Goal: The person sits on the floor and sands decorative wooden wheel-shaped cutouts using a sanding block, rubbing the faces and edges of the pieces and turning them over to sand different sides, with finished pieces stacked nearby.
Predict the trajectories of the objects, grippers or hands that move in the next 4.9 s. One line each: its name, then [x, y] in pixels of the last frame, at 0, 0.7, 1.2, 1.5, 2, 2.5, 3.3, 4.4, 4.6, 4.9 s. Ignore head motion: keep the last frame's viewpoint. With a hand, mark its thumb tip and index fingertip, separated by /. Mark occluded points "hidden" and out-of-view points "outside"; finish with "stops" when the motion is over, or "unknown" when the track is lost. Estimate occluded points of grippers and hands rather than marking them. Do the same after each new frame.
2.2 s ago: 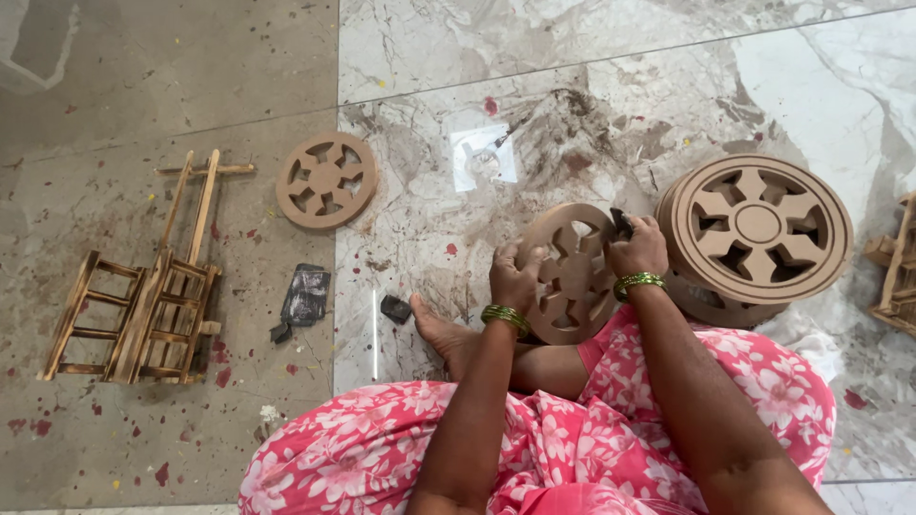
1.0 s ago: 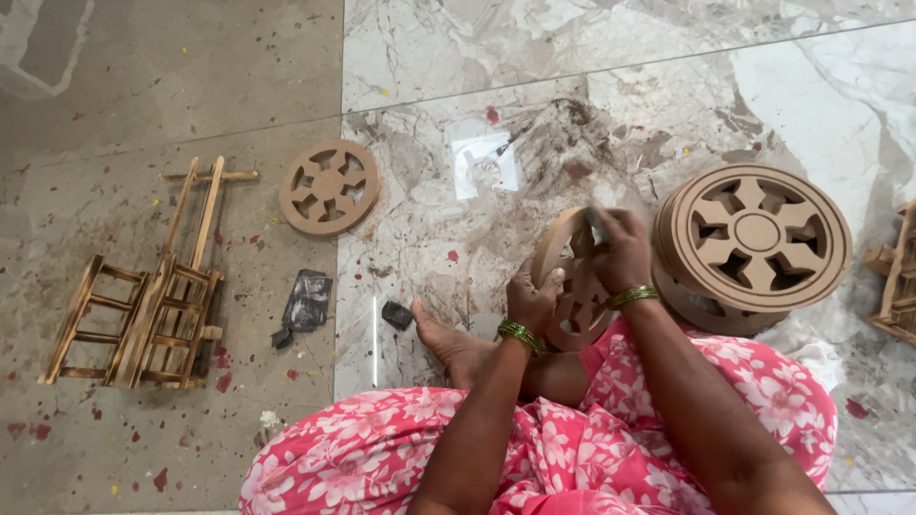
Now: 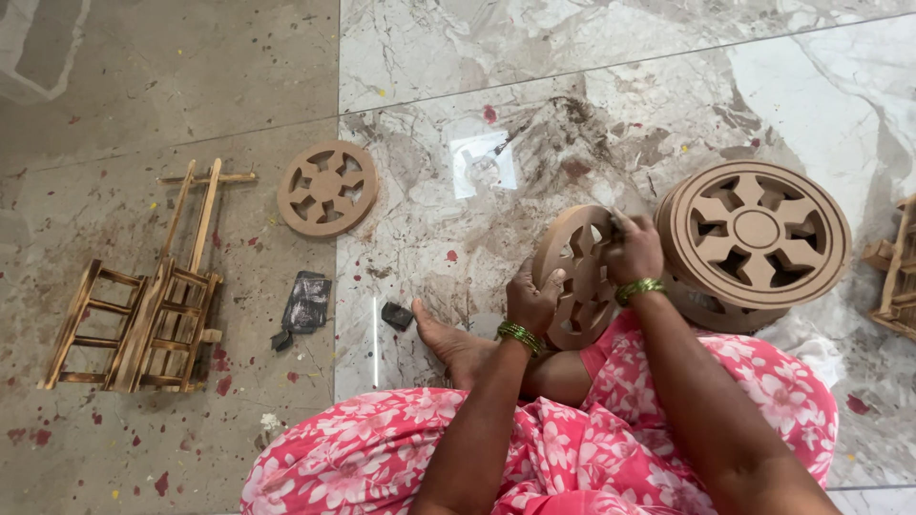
wooden wheel cutout: [577, 278] [563, 276] [556, 270] [555, 270] [571, 265] [576, 265] [540, 266] [543, 267] [540, 266] [536, 265]
dark sanding block: [615, 226] [624, 228] [549, 246] [555, 260] [589, 272] [644, 238] [556, 265] [567, 276] [549, 282] [549, 287]
left hand: [560, 271]/[553, 256] [527, 257]/[529, 250] [508, 255]/[530, 251] [517, 253]/[531, 246] [561, 245]/[561, 235] [558, 263]/[569, 252] [523, 256]/[508, 235] [534, 288]/[513, 245] [530, 281]/[507, 240] [522, 278]/[496, 240]
right hand: [613, 238]/[609, 205] [628, 234]/[626, 218] [556, 285]/[553, 237] [562, 285]/[555, 243] [598, 285]/[585, 258] [648, 237]/[647, 227] [563, 284]/[554, 248] [568, 295]/[567, 272] [560, 297]/[551, 268] [559, 309]/[549, 277]

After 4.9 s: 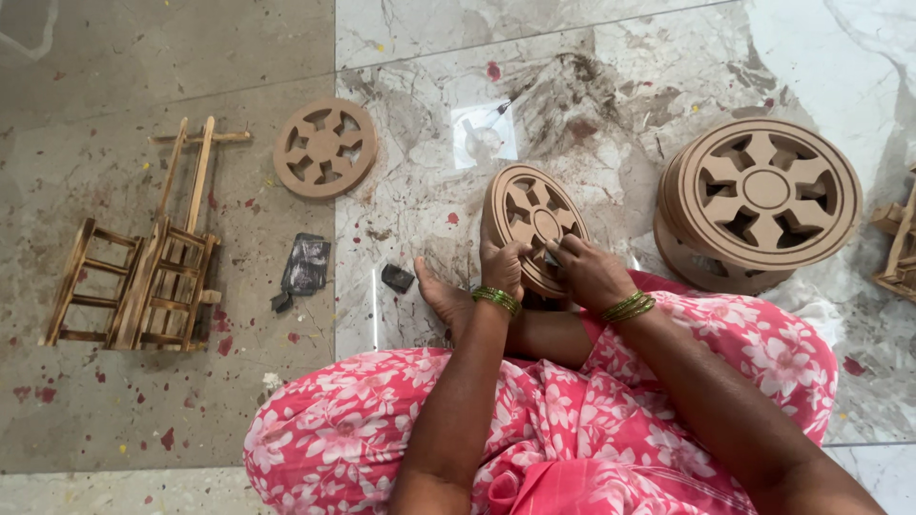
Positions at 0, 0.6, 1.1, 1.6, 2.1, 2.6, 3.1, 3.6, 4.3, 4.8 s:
wooden wheel cutout: [538, 229] [550, 230] [554, 230] [558, 229] [555, 231] [557, 233] [551, 224] [553, 243] [544, 240] [551, 235]
dark sanding block: [551, 252] [559, 232] [548, 244] [539, 252] [554, 243] [575, 242] [572, 231] [553, 238] [537, 255] [551, 240]
left hand: [524, 242]/[497, 203] [536, 252]/[531, 212] [526, 237]/[538, 219] [511, 220]/[533, 211] [509, 228]/[525, 222] [519, 224]/[527, 216] [495, 229]/[522, 226] [504, 220]/[525, 225] [489, 225]/[511, 235] [498, 229]/[519, 225]
right hand: [560, 274]/[551, 241] [558, 253]/[548, 227] [559, 261]/[539, 230] [543, 267]/[537, 233] [559, 267]/[550, 228] [574, 246]/[575, 232] [584, 241]/[574, 219] [564, 257]/[547, 232] [549, 279]/[535, 252] [556, 263]/[546, 238]

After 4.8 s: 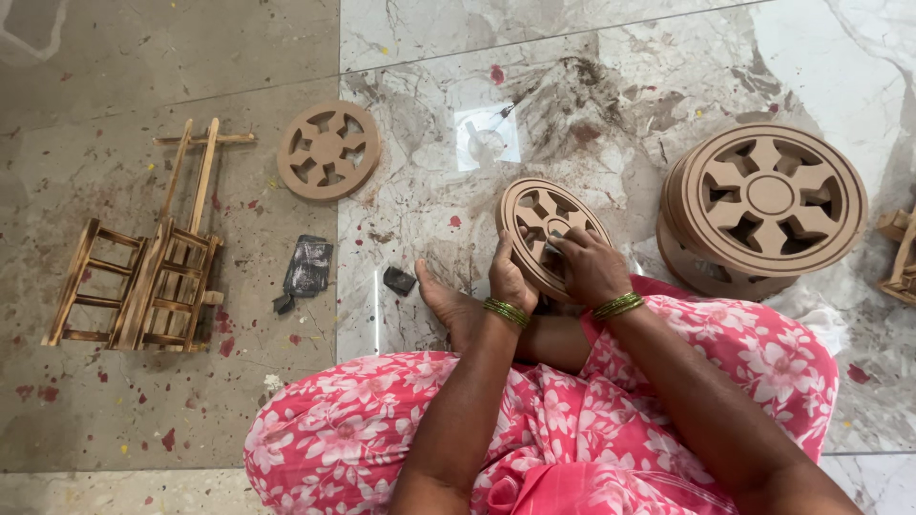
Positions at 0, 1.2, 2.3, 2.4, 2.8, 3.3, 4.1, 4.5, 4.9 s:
dark sanding block: [554, 243] [577, 239] [557, 240] [545, 251] [545, 254] [536, 257] [592, 229] [590, 223] [534, 249]
right hand: [558, 267]/[548, 242] [577, 240]/[577, 232] [562, 262]/[549, 241] [546, 270]/[537, 250] [546, 270]/[536, 250] [544, 275]/[533, 255] [597, 232]/[596, 225] [598, 229]/[595, 215] [544, 265]/[533, 247]

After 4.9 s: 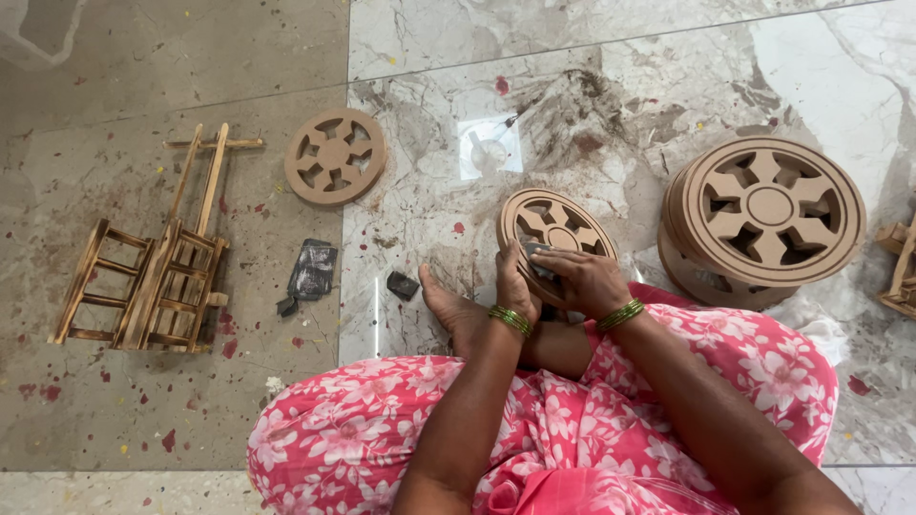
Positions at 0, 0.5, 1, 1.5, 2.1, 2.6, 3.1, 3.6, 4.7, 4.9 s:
wooden wheel cutout: [558, 248] [559, 247] [561, 244] [561, 247] [552, 242] [561, 251] [561, 251] [559, 254] [609, 169] [622, 168]
dark sanding block: [537, 256] [558, 247] [548, 260] [544, 263] [603, 225] [561, 246] [577, 248] [594, 239] [630, 141] [646, 161]
left hand: [509, 236]/[528, 236] [503, 243]/[529, 235] [510, 242]/[535, 236] [509, 242]/[532, 236] [520, 241]/[532, 240] [507, 239]/[529, 236] [508, 242]/[528, 235] [516, 230]/[535, 228] [623, 145]/[616, 131] [640, 138]/[626, 166]
right hand: [546, 272]/[535, 254] [555, 273]/[554, 250] [541, 272]/[536, 246] [547, 270]/[539, 250] [608, 227]/[608, 219] [558, 266]/[556, 247] [572, 266]/[572, 247] [598, 242]/[596, 233] [629, 159]/[629, 131] [637, 165]/[637, 138]

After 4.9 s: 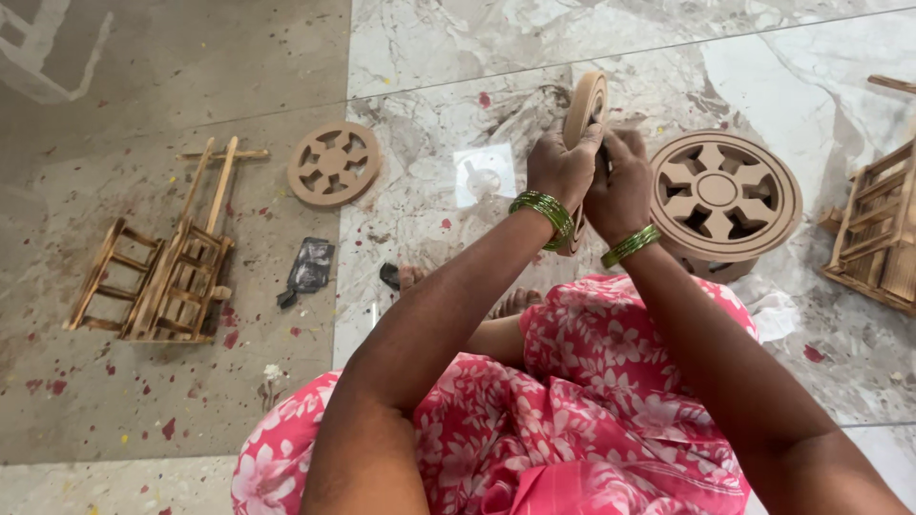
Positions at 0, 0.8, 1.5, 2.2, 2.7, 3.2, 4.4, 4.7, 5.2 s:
wooden wheel cutout: [584, 157] [524, 199] [528, 225] [515, 221] [520, 226] [524, 228] [508, 229] stops
dark sanding block: [603, 149] [524, 207] [538, 215] [531, 230] [538, 222] [545, 214] [499, 237] [508, 240] [506, 246]
left hand: [597, 129]/[588, 156] [509, 189]/[519, 185] [493, 239]/[501, 232] [483, 238]/[489, 232] [490, 241]/[493, 230] [491, 241]/[496, 235] [478, 237]/[487, 234] [484, 240]/[498, 236] [472, 237]/[495, 231]
right hand: [595, 152]/[594, 129] [531, 233]/[522, 227] [540, 237]/[532, 223] [538, 250]/[532, 230] [542, 243]/[536, 220] [544, 237]/[543, 218] [515, 256]/[506, 231] [517, 270]/[513, 238] [508, 276]/[514, 239]

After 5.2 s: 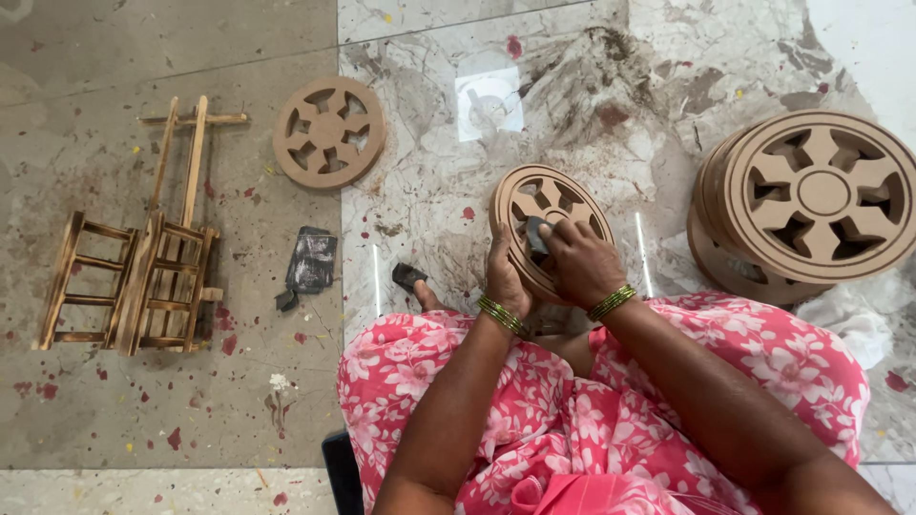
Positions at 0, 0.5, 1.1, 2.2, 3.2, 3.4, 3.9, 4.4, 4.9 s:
wooden wheel cutout: [551, 232] [551, 232] [547, 251] [557, 190] [828, 196] [836, 197] stops
dark sanding block: [537, 236] [557, 230] [530, 268] [618, 264] [568, 285] [574, 287] [589, 284] stops
left hand: [499, 228]/[525, 219] [495, 225]/[530, 223] [498, 233]/[536, 230] [526, 225]/[516, 213] [765, 222]/[696, 200] [739, 216]/[673, 184] [404, 205]/[358, 158] [390, 219]/[362, 167] [398, 220]/[367, 168]
right hand: [539, 272]/[547, 228] [558, 254]/[555, 228] [539, 294]/[529, 268] [630, 281]/[633, 272] [571, 313]/[583, 294] [585, 303]/[589, 289] [602, 293]/[607, 287] stops

